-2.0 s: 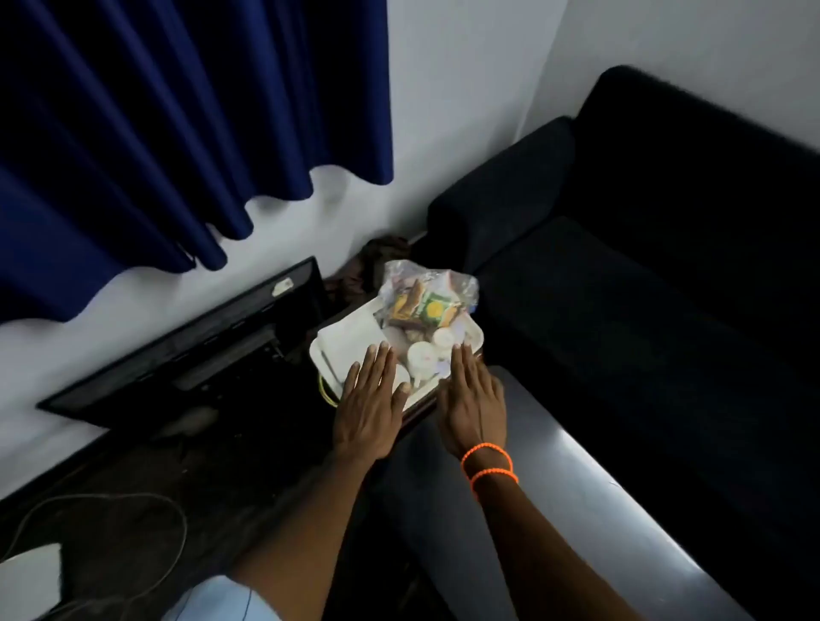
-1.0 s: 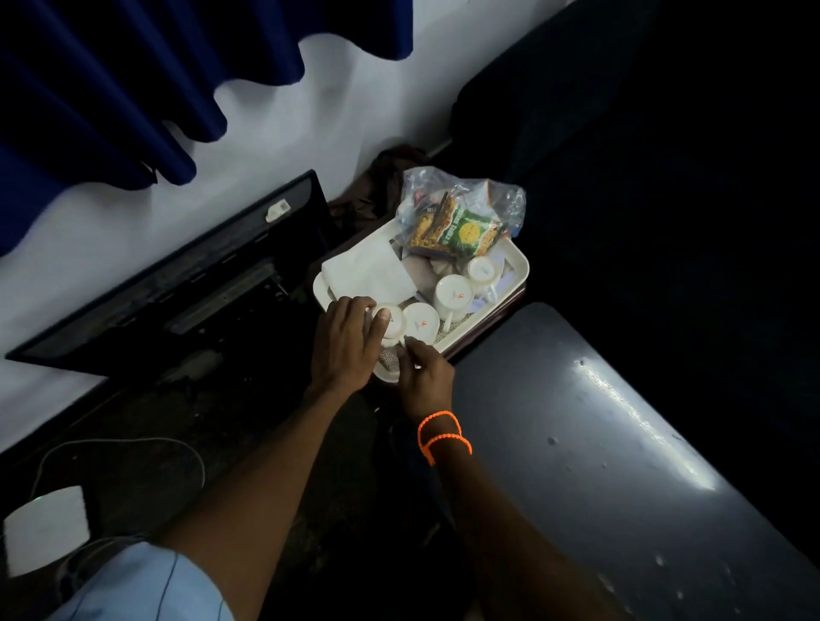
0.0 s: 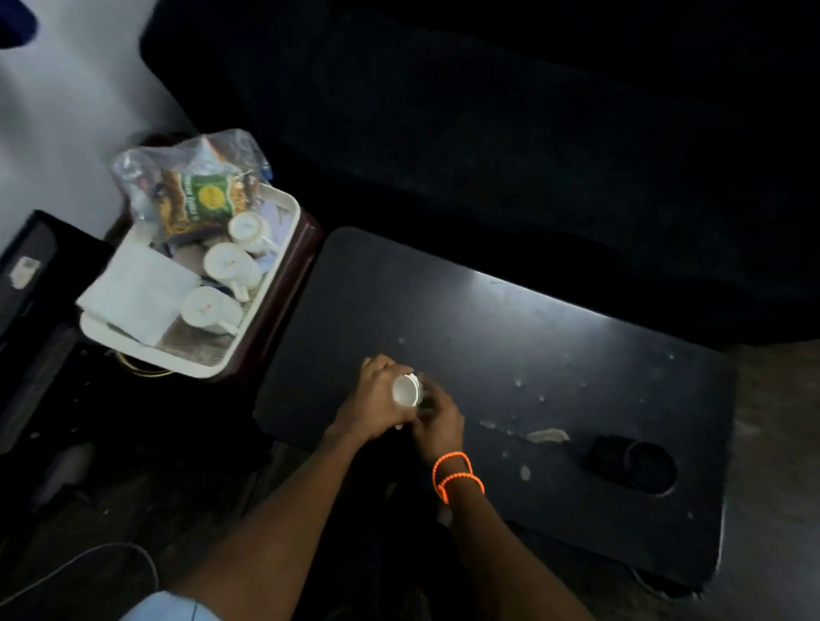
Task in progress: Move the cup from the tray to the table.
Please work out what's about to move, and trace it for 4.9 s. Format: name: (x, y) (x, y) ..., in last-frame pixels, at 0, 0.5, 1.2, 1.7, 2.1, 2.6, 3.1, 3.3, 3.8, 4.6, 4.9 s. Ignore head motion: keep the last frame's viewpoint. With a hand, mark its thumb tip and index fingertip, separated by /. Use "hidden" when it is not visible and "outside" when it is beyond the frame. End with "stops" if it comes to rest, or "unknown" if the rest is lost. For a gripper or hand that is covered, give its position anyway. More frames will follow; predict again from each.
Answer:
white ribbed cup: (406, 391) (426, 454) stops
tall white cup: (210, 310) (210, 310) (210, 310) (210, 310) (210, 310) (208, 307) (202, 298) (242, 296) (393, 299) (518, 433) (510, 469)
left hand: (414, 412)/(409, 371) (406, 479)/(424, 432) (399, 460)/(422, 428) (338, 394)/(352, 370) (206, 346)/(214, 318) (163, 283)/(199, 308) (176, 286)/(192, 294) (226, 290)/(236, 283) (380, 290)/(370, 283) (509, 417)/(510, 417) (506, 447)/(509, 453)
right hand: (410, 417)/(419, 381) (428, 474)/(436, 442) (429, 475)/(436, 441) (442, 392)/(433, 360) (271, 334)/(260, 312) (223, 312)/(214, 294) (199, 299)/(234, 284) (245, 309)/(258, 296) (396, 324)/(402, 293) (534, 449)/(534, 435) (525, 484)/(525, 471)

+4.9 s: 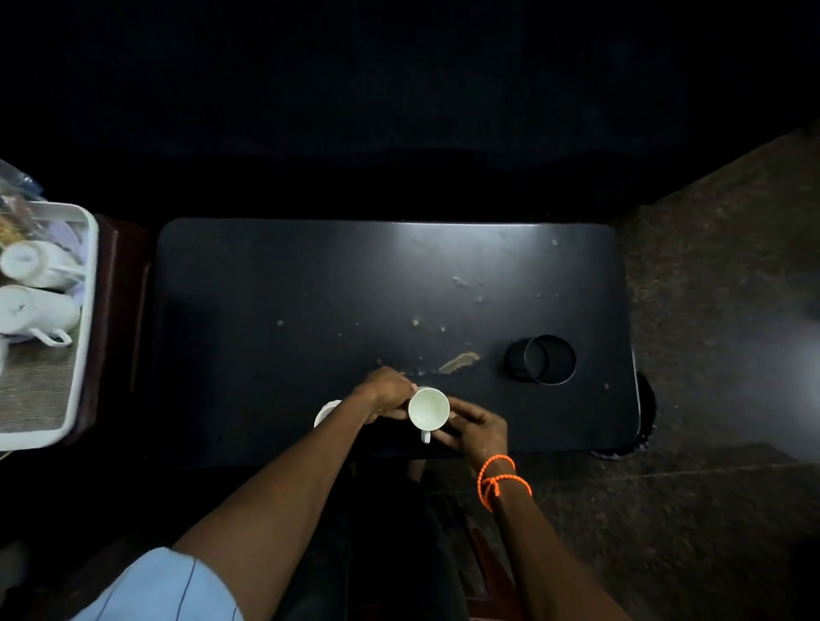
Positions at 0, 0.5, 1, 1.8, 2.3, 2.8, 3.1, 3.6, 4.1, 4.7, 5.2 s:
wide white cup: (36, 312) (36, 312) (36, 312) (14, 305) (6, 321) (76, 301) (173, 299) (312, 313) (335, 326) (331, 322) (327, 325)
left hand: (416, 391)/(421, 395) (416, 391)/(421, 393) (266, 312)/(275, 308) (41, 337)/(37, 341) outside (42, 289)/(41, 269) (122, 271)/(143, 271) (287, 302)/(294, 299) (311, 323)/(315, 313) (301, 313)/(304, 307) (109, 289)/(117, 295)
right hand: (445, 419)/(441, 407) (462, 409)/(456, 394) (328, 308)/(323, 298) (50, 320)/(29, 313) (8, 336)/outside (78, 291)/(73, 282) (188, 278)/(184, 269) (311, 289)/(320, 281) (342, 303)/(339, 294) (335, 298)/(336, 291) (205, 245)/(201, 239)

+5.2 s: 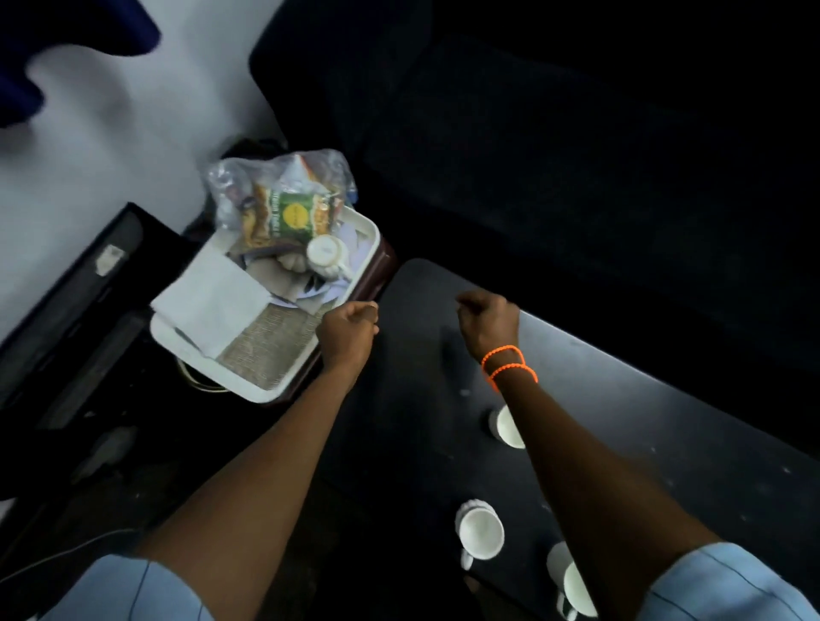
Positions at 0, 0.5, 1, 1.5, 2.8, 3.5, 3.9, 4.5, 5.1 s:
small white cup: (328, 256) (328, 256) (339, 247) (405, 265) (619, 471) stops
left hand: (373, 307)/(378, 316) (307, 287)/(301, 255) (320, 246)/(322, 251) (379, 251)/(386, 255) (621, 442)/(607, 454) (605, 457)/(589, 467) (525, 566)/(500, 507) (497, 570)/(495, 517) (501, 572)/(493, 515)
right hand: (461, 308)/(457, 300) (342, 275)/(350, 271) (345, 245)/(354, 250) (424, 241)/(408, 249) (620, 496)/(637, 465) (620, 508)/(643, 471) (574, 562)/(604, 566) (553, 597)/(591, 577) (549, 595)/(588, 580)

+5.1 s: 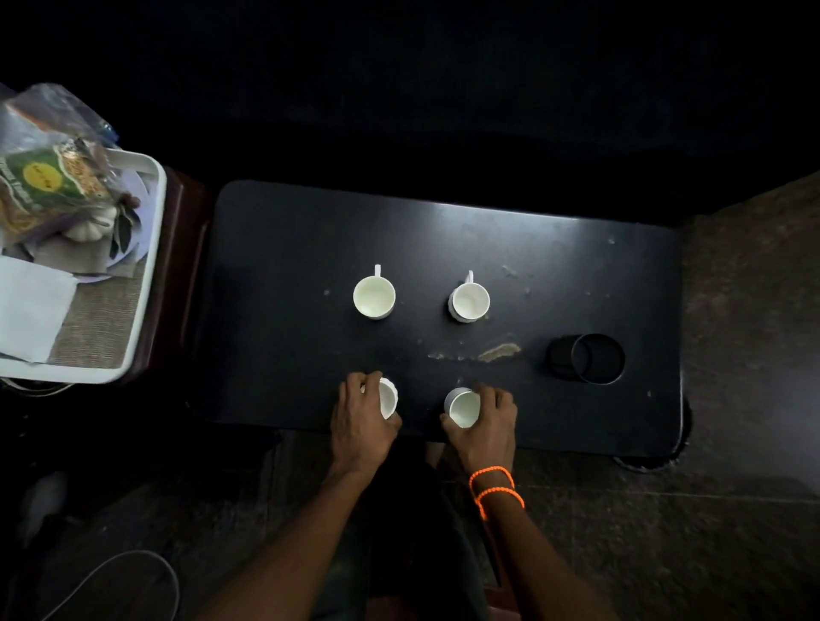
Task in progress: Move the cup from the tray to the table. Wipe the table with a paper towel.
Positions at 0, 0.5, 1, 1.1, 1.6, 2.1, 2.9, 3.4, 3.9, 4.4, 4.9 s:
wide white cup: (374, 297) (378, 296) (394, 296) (399, 300) (405, 304) (399, 305) stops
white paper towels: (33, 309) (33, 309) (33, 309) (33, 309) (33, 309) (33, 309) (33, 309) (33, 309) (41, 292) (134, 238) (332, 185)
left hand: (398, 419)/(379, 380) (394, 314)/(353, 267) (403, 314)/(389, 269) (406, 318)/(395, 273) (411, 324)/(401, 277) (413, 316)/(386, 277) (79, 294)/(54, 284) (52, 320)/(18, 315) (3, 328)/outside (89, 250)/(91, 253) (314, 201)/(300, 189)
right hand: (441, 418)/(471, 393) (447, 307)/(489, 283) (455, 311)/(480, 304) (458, 316)/(483, 309) (457, 318)/(485, 308) (442, 299)/(476, 272) (129, 283)/(118, 256) (19, 283)/(55, 261) (24, 286)/(36, 273) (97, 223)/(110, 220) (338, 194)/(349, 177)

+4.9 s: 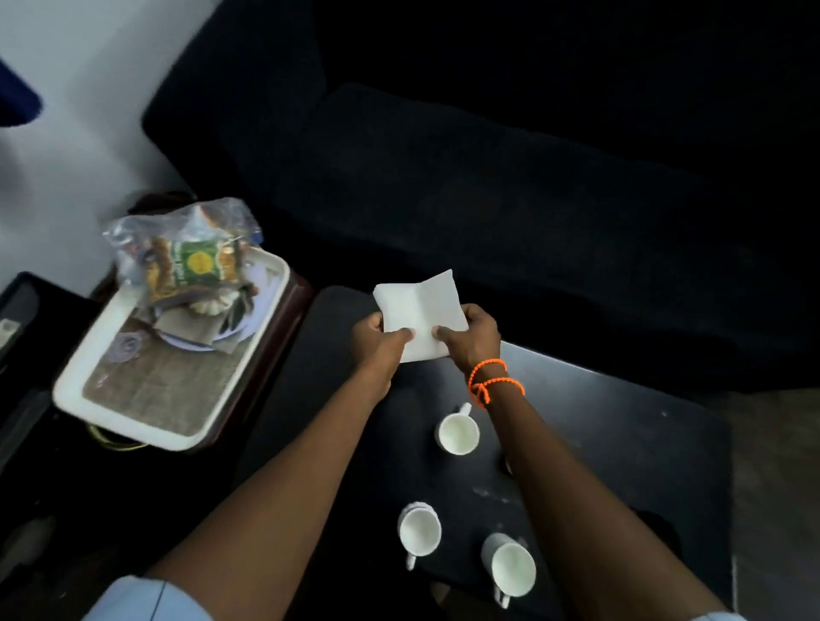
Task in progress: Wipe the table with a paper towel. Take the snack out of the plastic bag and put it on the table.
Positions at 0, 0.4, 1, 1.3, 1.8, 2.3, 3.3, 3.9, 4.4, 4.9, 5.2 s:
white paper towels: (420, 314) (555, 389) (661, 537) (661, 553) (638, 539) (633, 527) (610, 546) (592, 558) (581, 558) stops
black mesh holder: (659, 534) (659, 534) (659, 534) (659, 534) (649, 524) (634, 526) (608, 545) (588, 558) (572, 552) (572, 552) hidden
left hand: (413, 333)/(406, 322) (558, 415)/(557, 404) (703, 581)/(697, 559) (691, 595)/(689, 572) (675, 563)/(672, 558) (642, 546)/(643, 533) (617, 508)/(606, 537) (607, 523)/(602, 550) (604, 494)/(594, 522) (495, 392)/(477, 361) (368, 349)/(346, 324)
right hand: (434, 330)/(445, 318) (591, 414)/(595, 411) (705, 602)/(710, 563) outside/(702, 573) (685, 556)/(673, 537) (688, 556)/(692, 547) (689, 549)/(659, 562) (673, 566)/(640, 570) (668, 527)/(685, 523) (539, 390)/(555, 365) (404, 343)/(422, 312)

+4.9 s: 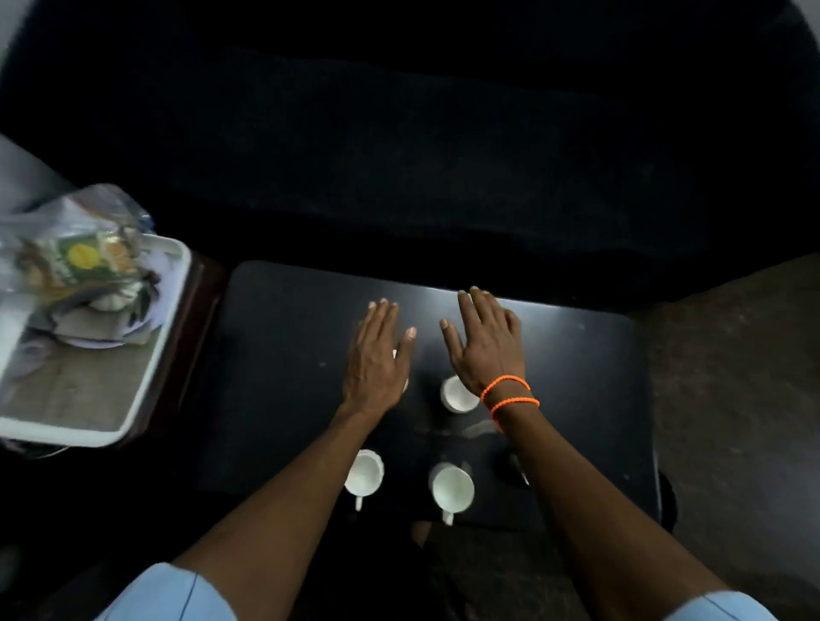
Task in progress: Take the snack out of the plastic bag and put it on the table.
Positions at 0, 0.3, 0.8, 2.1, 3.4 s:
clear plastic bag of snacks: (74, 248) (74, 248) (74, 248) (63, 266) (128, 123)
left hand: (408, 331)/(391, 306) (276, 309)/(255, 290) (51, 282)/(28, 272) (14, 282)/(4, 256) (10, 24)/(42, 33)
right hand: (448, 321)/(465, 297) (311, 298)/(329, 267) (126, 275)/(144, 245) (62, 242)/(70, 253) (150, 117)/(151, 103)

